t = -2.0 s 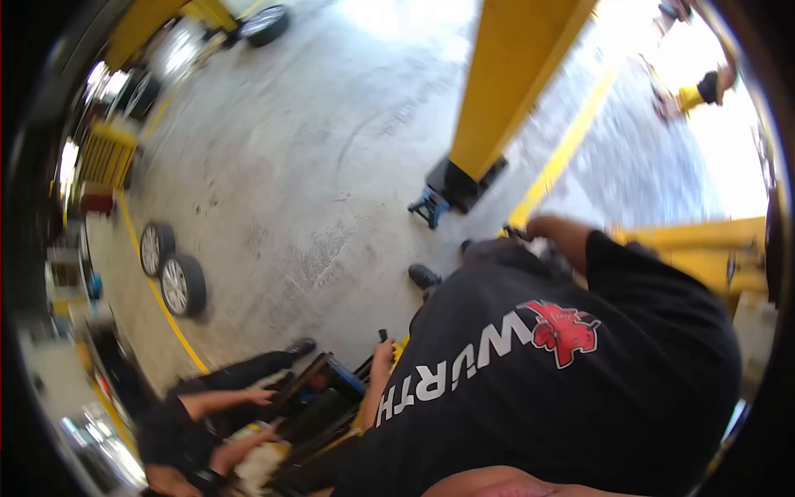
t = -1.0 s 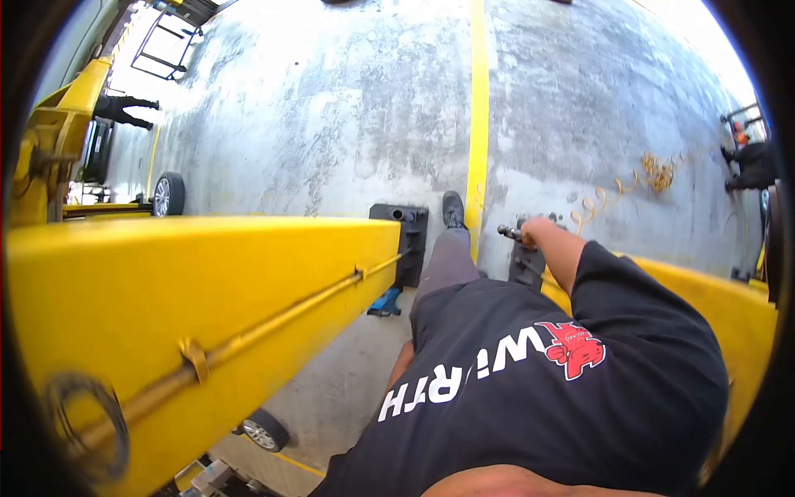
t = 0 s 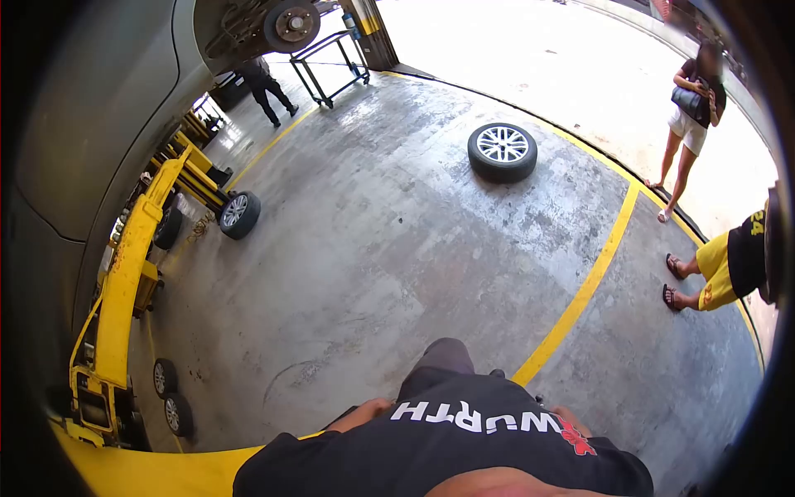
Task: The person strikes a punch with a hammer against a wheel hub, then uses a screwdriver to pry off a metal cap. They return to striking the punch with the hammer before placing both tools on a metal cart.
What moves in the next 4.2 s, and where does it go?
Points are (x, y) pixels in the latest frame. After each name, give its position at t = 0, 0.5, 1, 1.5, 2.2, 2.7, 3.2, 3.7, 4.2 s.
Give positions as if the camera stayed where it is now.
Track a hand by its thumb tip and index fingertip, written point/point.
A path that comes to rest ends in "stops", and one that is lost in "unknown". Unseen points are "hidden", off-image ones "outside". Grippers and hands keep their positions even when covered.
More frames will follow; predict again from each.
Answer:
ball-peen hammer: (516, 360) (560, 250) (516, 179) (476, 127) hidden hidden hidden (371, 23) (361, 21)
black-handled screwdriver: hidden (408, 254) (365, 33) (340, 14) (332, 16) stops
left hand: (393, 405)/(389, 410) (412, 252)/(405, 264) (381, 31)/(368, 29) (356, 16)/(340, 13) (350, 16)/(333, 13) (349, 16)/(332, 14) (343, 19)/(331, 14) (330, 19)/(328, 14) (330, 20)/(328, 15)
right hand: (548, 417)/(552, 415) (560, 263)/(567, 268) (521, 184)/(523, 185) (481, 132)/(487, 132) (464, 132)/(468, 131) (458, 133)/(461, 132) (461, 128)/(463, 128) (374, 30)/(373, 34) (363, 28)/(365, 33)

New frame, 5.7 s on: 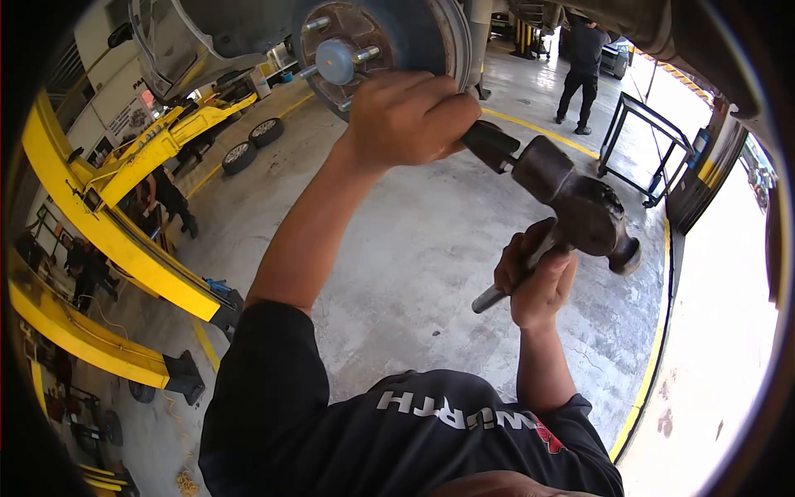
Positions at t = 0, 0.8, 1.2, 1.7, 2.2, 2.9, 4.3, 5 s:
ball-peen hammer: (562, 226) (547, 232) (576, 257) (571, 245) (563, 233) (575, 223) (606, 268) (613, 253)
left hand: (473, 124)/(460, 112) (477, 119)/(458, 103) (473, 132)/(453, 112) (478, 122)/(460, 102) (478, 123)/(457, 102) (486, 131)/(464, 100) (498, 88)/(463, 105) (505, 93)/(466, 106)
right hand: (569, 259)/(531, 244) (554, 273)/(520, 256) (584, 284)/(544, 260) (575, 273)/(537, 255) (570, 265)/(531, 243) (580, 253)/(535, 236) (592, 286)/(556, 253) (618, 281)/(572, 256)

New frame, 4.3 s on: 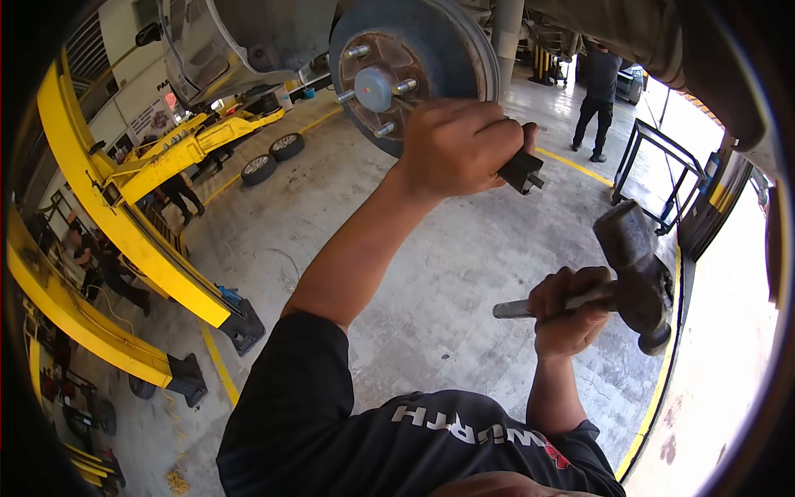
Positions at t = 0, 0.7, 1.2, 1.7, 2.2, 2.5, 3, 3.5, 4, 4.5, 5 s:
ball-peen hammer: (615, 293) (621, 280) (615, 272) (672, 326) (585, 244) (667, 313) (629, 277) (591, 244) (568, 295) (552, 298) (580, 309)
black-handled screwdriver: (487, 149) (486, 151) (491, 147) (497, 145) (492, 140) (490, 141) (491, 142) (496, 138) (290, 149) (269, 70) (494, 193)
left hand: (525, 127)/(493, 142) (531, 132)/(496, 143) (530, 124)/(497, 136) (531, 125)/(498, 136) (524, 128)/(503, 132) (533, 122)/(500, 134) (532, 123)/(500, 133) (529, 122)/(499, 134) (309, 121)/(290, 128) (286, 61)/(275, 66) (522, 218)/(514, 202)
right hand: (602, 309)/(570, 279) (625, 305)/(584, 283) (622, 299)/(580, 271) (683, 357)/(649, 314) (597, 270)/(555, 260) (671, 330)/(628, 294) (632, 299)/(585, 271) (598, 266)/(558, 267) (574, 313)/(549, 303) (557, 312)/(534, 318) (584, 327)/(554, 313)

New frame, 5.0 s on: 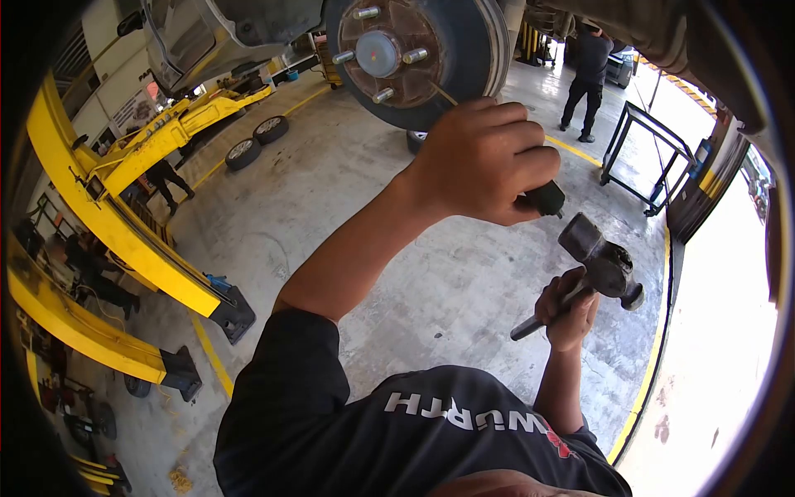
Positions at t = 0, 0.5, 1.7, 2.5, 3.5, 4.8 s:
ball-peen hammer: (589, 281) (579, 289) (602, 242) (558, 263) (577, 281) (590, 280)
black-handled screwdriver: (507, 159) (494, 124) (491, 124) (355, 135) (486, 162) (485, 133)
left hand: (535, 185)/(529, 168) (522, 153)/(523, 123) (523, 121)/(502, 121) (393, 89)/(363, 101) (511, 184)/(501, 165) (522, 126)/(493, 125)
right hand: (594, 299)/(562, 286) (585, 304)/(558, 293) (606, 268)/(565, 247) (562, 286)/(532, 248) (584, 300)/(550, 293) (594, 305)/(560, 284)

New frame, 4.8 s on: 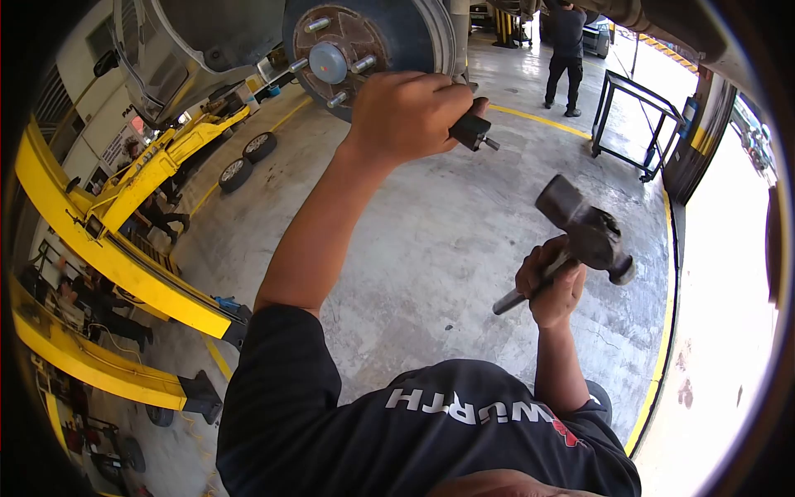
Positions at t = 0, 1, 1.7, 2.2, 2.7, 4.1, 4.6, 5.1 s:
ball-peen hammer: (574, 248) (554, 204) (583, 241) (569, 247) (577, 259) (555, 249) (547, 246) (594, 231)
black-handled screwdriver: (441, 118) (439, 107) (416, 146) (288, 103) (323, 135) (448, 100) (455, 99) (448, 92)
left hand: (477, 105)/(447, 109) (478, 87)/(445, 100) (461, 95)/(413, 113) (293, 83)/(290, 80) (366, 109)/(342, 109) (479, 96)/(451, 93) (486, 95)/(459, 92) (480, 78)/(457, 82)
right hand: (580, 273)/(544, 257) (561, 233)/(522, 227) (586, 268)/(545, 239) (573, 277)/(537, 254) (584, 282)/(549, 262) (562, 270)/(528, 257) (555, 265)/(521, 254) (604, 253)/(560, 235)

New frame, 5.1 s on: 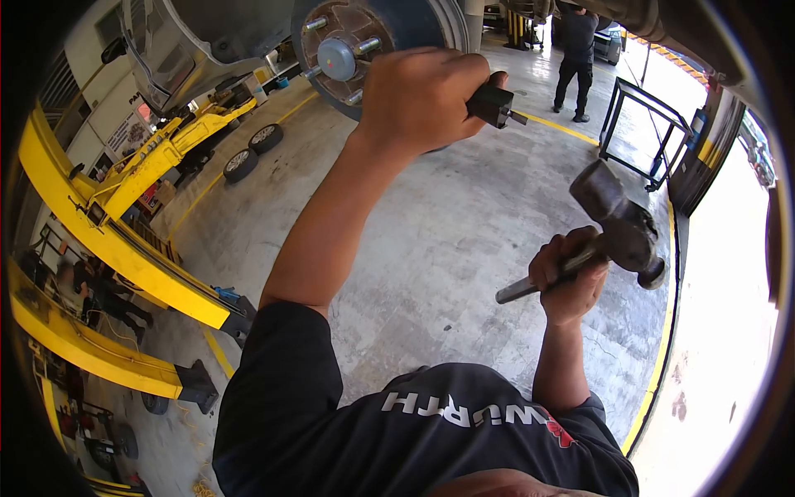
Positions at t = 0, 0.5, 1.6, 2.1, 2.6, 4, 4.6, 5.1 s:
ball-peen hammer: (600, 246) (601, 212) (524, 412) (526, 414) (540, 410) hidden hidden hidden
black-handled screwdriver: (460, 96) (459, 92) (430, 388) (464, 399) (470, 396) (422, 104) (413, 110) (430, 95)
left hand: (493, 83)/(470, 86) (497, 77)/(466, 85) (432, 397)/(423, 391) (467, 406)/(461, 404) (473, 401)/(468, 396) (329, 31)/(341, 3) (334, 34)/(345, 3) (326, 25)/outside
right hand: (609, 270)/(566, 247) (602, 226)/(549, 220) (513, 423)/(510, 424) (520, 420)/(521, 423) (543, 415)/(551, 419) (424, 120)/(440, 108) (418, 126)/(433, 116) (426, 110)/(464, 88)

